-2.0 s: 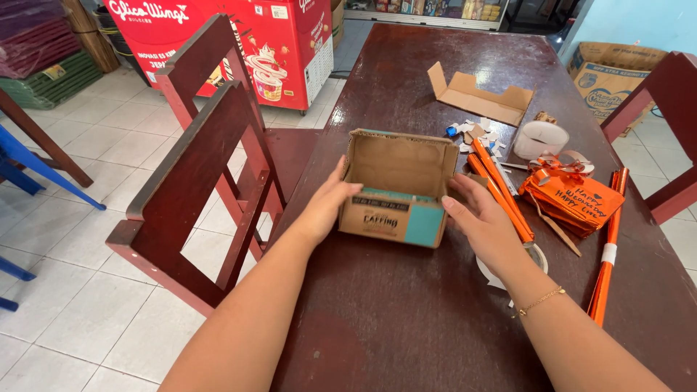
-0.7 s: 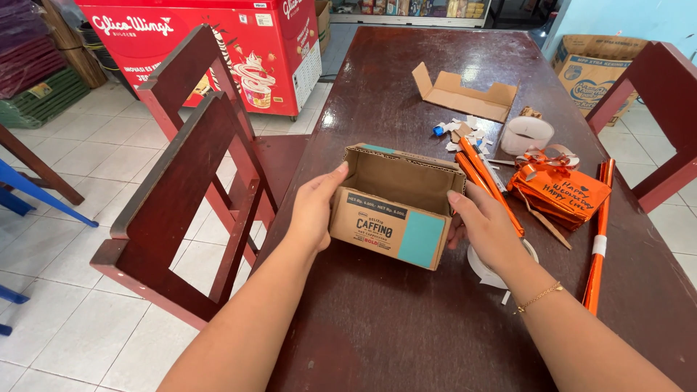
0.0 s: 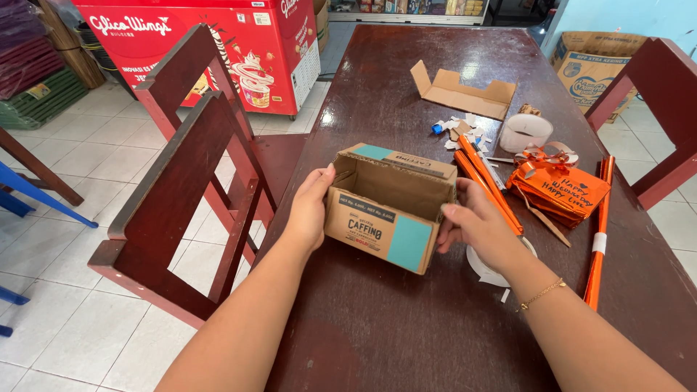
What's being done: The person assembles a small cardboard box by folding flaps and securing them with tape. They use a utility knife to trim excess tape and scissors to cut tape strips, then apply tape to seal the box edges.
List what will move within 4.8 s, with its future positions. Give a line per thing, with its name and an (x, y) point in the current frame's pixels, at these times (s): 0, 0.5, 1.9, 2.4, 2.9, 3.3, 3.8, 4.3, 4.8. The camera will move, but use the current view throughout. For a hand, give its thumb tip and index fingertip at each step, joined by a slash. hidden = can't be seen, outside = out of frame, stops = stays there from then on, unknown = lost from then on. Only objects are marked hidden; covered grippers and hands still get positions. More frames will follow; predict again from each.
brown and teal Caffino cardboard box: (390, 207) (378, 209) (371, 208) (370, 217) (385, 215) (403, 212) (402, 209) (419, 210) (417, 211)
left hand: (328, 167)/(340, 174) (311, 170)/(334, 164) (327, 171)/(335, 170) (327, 191)/(342, 166) (341, 199)/(349, 161) (361, 204)/(365, 162) (364, 191)/(374, 173) (381, 255)/(374, 156) (385, 221)/(377, 164)
right hand: (447, 205)/(442, 184) (417, 254)/(425, 173) (403, 253)/(412, 191) (417, 251)/(412, 194) (427, 223)/(433, 172) (428, 227)/(431, 186) (427, 258)/(439, 180) (455, 233)/(453, 170) (454, 226)/(455, 173)

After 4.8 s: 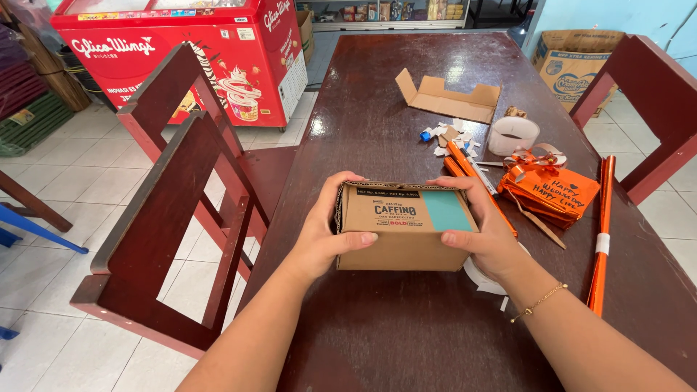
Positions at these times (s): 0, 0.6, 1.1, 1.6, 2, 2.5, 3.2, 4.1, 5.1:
brown and teal Caffino cardboard box: (404, 225) (408, 230) (408, 234) (408, 229) (406, 230) (406, 227) (411, 221) (386, 236) (370, 251)
left hand: (372, 238)/(361, 180) (378, 240)/(355, 172) (379, 238)/(368, 193) (385, 242)/(356, 171) (379, 237)/(366, 188) (380, 237)/(368, 185) (381, 246)/(368, 180) (353, 220)/(350, 189) (348, 229)/(347, 197)
right hand: (442, 239)/(440, 185) (441, 230)/(437, 187) (444, 226)/(438, 191) (445, 230)/(440, 186) (445, 232)/(436, 189) (444, 236)/(439, 176) (443, 248)/(444, 185) (409, 250)/(418, 205) (454, 196)/(422, 206)

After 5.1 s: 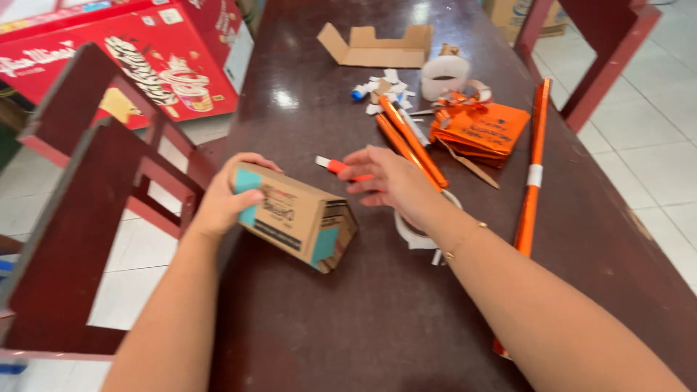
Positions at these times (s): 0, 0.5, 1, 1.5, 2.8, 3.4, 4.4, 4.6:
brown and teal Caffino cardboard box: (294, 216) (302, 186) (286, 189) (290, 183) (290, 175) (326, 181) (320, 180) (315, 185)
left hand: (263, 196)/(265, 161) (258, 145)/(236, 137) (225, 157)/(252, 138) (230, 154)/(251, 137) (226, 152)/(226, 132) (272, 171)/(263, 125) (276, 174)/(280, 147) (270, 172)/(278, 148)
right hand: (370, 149)/(344, 163) (330, 188)/(318, 153) (307, 221)/(300, 156) (311, 212)/(300, 168) (318, 213)/(312, 156) (376, 161)/(357, 152) (343, 169)/(340, 143) (341, 223)/(345, 142)

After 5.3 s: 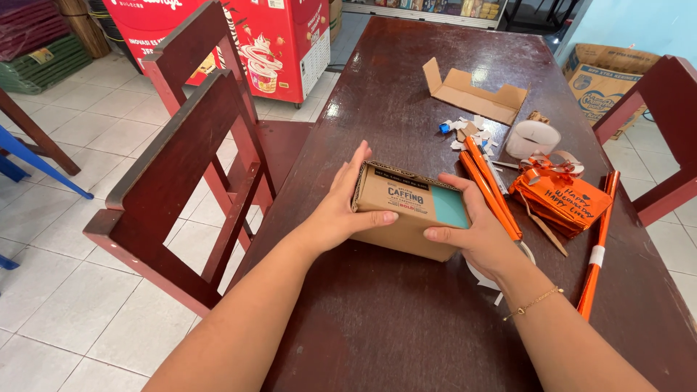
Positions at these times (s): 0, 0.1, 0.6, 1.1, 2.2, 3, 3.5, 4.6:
brown and teal Caffino cardboard box: (407, 211) (409, 211) (408, 216) (402, 220) (402, 218) (402, 235) (413, 231) (408, 225)
left hand: (395, 219)/(365, 146) (393, 222)/(363, 146) (393, 213)/(377, 165) (384, 218)/(377, 171) (383, 219)/(369, 155) (356, 172)/(352, 151) (373, 187)/(362, 178) (364, 167)/(372, 176)
right hand: (428, 236)/(438, 179) (427, 237)/(438, 178) (428, 226)/(434, 187) (422, 226)/(427, 188) (425, 226)/(443, 174) (451, 198)/(449, 173) (479, 183)/(467, 179) (478, 184)/(466, 170)

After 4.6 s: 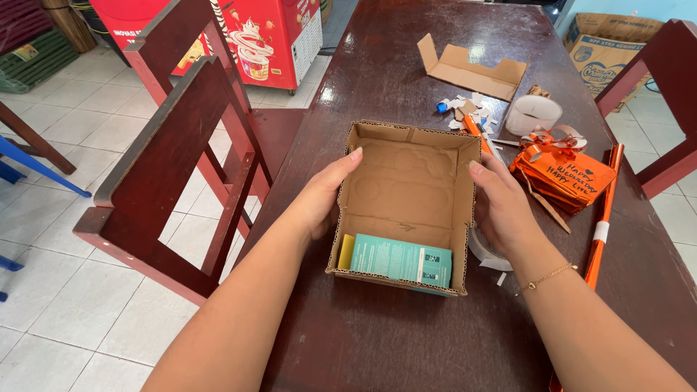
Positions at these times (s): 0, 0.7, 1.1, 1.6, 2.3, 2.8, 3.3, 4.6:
brown and teal Caffino cardboard box: (404, 210) (409, 210) (406, 209) (407, 210) (415, 205) (418, 205) (423, 180) (426, 177)
left hand: (356, 151)/(366, 161) (366, 163)/(362, 144) (365, 160)/(362, 145) (357, 156)/(363, 143) (366, 182)/(349, 121) (377, 184)/(363, 125) (371, 186)/(369, 152) (370, 187)/(375, 151)
right hand: (476, 165)/(463, 150) (483, 178)/(469, 133) (478, 192)/(471, 133) (480, 207)/(465, 138) (506, 143)/(487, 129) (422, 153)/(422, 99) (428, 82)/(442, 93) (453, 85)/(460, 87)

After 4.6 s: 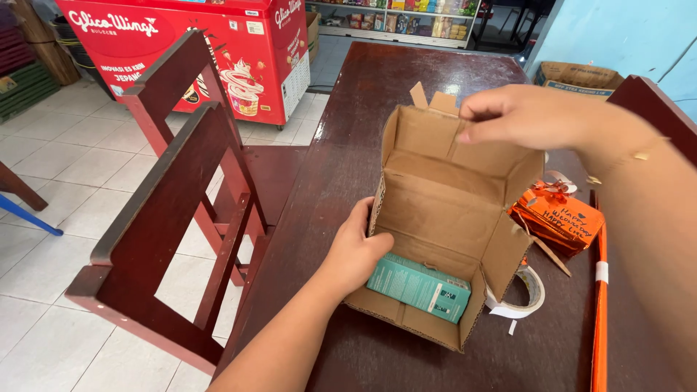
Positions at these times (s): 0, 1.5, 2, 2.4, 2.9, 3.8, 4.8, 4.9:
brown and teal Caffino cardboard box: (441, 229) (397, 234) (407, 230) (404, 233) (396, 256) (392, 242) (385, 233) (379, 232)
left hand: (385, 237)/(386, 201) (364, 215)/(359, 216) (334, 237)/(340, 208) (340, 257)/(339, 203) (320, 229)/(322, 208) (342, 195)/(319, 183) (427, 320)/(406, 306) (429, 320)/(407, 307)
right hand: (462, 142)/(467, 142) (461, 252)/(461, 212) (466, 252)/(460, 225) (465, 253)/(459, 226) (470, 261)/(465, 232) (478, 282)/(499, 286) (468, 266)/(461, 252) (458, 288)/(452, 274)

